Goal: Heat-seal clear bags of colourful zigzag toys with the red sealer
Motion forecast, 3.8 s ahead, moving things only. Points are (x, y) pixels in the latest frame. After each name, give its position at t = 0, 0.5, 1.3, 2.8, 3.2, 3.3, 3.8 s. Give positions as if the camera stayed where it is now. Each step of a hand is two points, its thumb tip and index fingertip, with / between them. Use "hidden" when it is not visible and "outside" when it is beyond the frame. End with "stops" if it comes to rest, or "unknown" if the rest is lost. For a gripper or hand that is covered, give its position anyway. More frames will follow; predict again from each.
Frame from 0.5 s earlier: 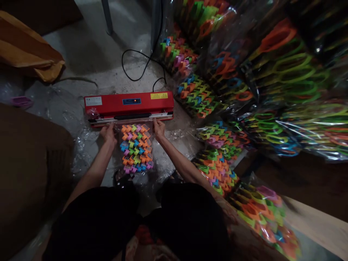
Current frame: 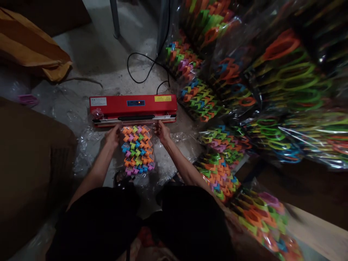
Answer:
clear bag of orange, pink and blue zigzag toys: (138, 149) (138, 145) (137, 145) (252, 173) (296, 217) stops
clear bag of green, pink and orange zigzag toys: (226, 143) (226, 143) (226, 143) (226, 143) (226, 143) (226, 143) (221, 132)
red heat sealer with black handle: (133, 110) (133, 110) (136, 109) (144, 104) stops
right hand: (155, 118)/(156, 125) (152, 118)/(154, 119) (144, 119)/(144, 119) (234, 162)/(230, 166) (252, 148)/(251, 153) (231, 119)/(232, 121) (239, 110)/(244, 125)

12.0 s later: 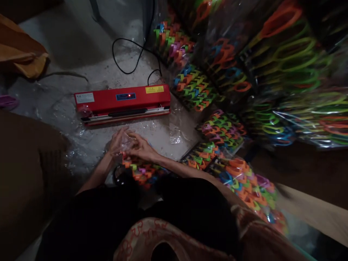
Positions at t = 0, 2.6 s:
clear bag of mostly orange zigzag toys: (142, 169) (133, 144)
left hand: (123, 125)/(129, 128) (116, 122)/(112, 125)
right hand: (122, 152)/(123, 139) (151, 111)/(153, 118)

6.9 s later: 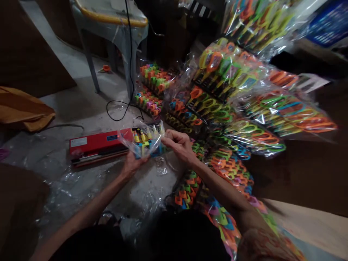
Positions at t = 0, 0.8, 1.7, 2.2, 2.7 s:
clear bag of green, blue and orange zigzag toys: (147, 141) (134, 184) (132, 185) (132, 185) (126, 177)
left hand: (152, 153)/(143, 138) (112, 160)/(113, 165) (115, 159)/(112, 161) (107, 162)/(106, 166) (100, 162)/(96, 163)
right hand: (158, 136)/(173, 144) (144, 154)/(144, 151) (135, 152)/(140, 154) (137, 150)/(141, 156) (135, 149)/(138, 150)

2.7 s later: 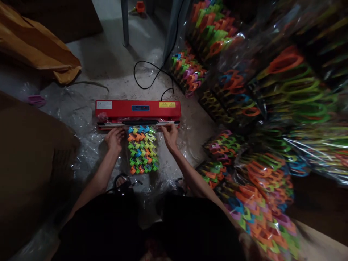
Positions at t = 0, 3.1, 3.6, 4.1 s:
clear bag of green, blue and orange zigzag toys: (143, 149) (326, 209) stops
clear bag of orange, green and blue zigzag toys: hidden outside (164, 147) (149, 170)
left hand: (120, 129)/(117, 129) (204, 151)/(196, 140) unknown

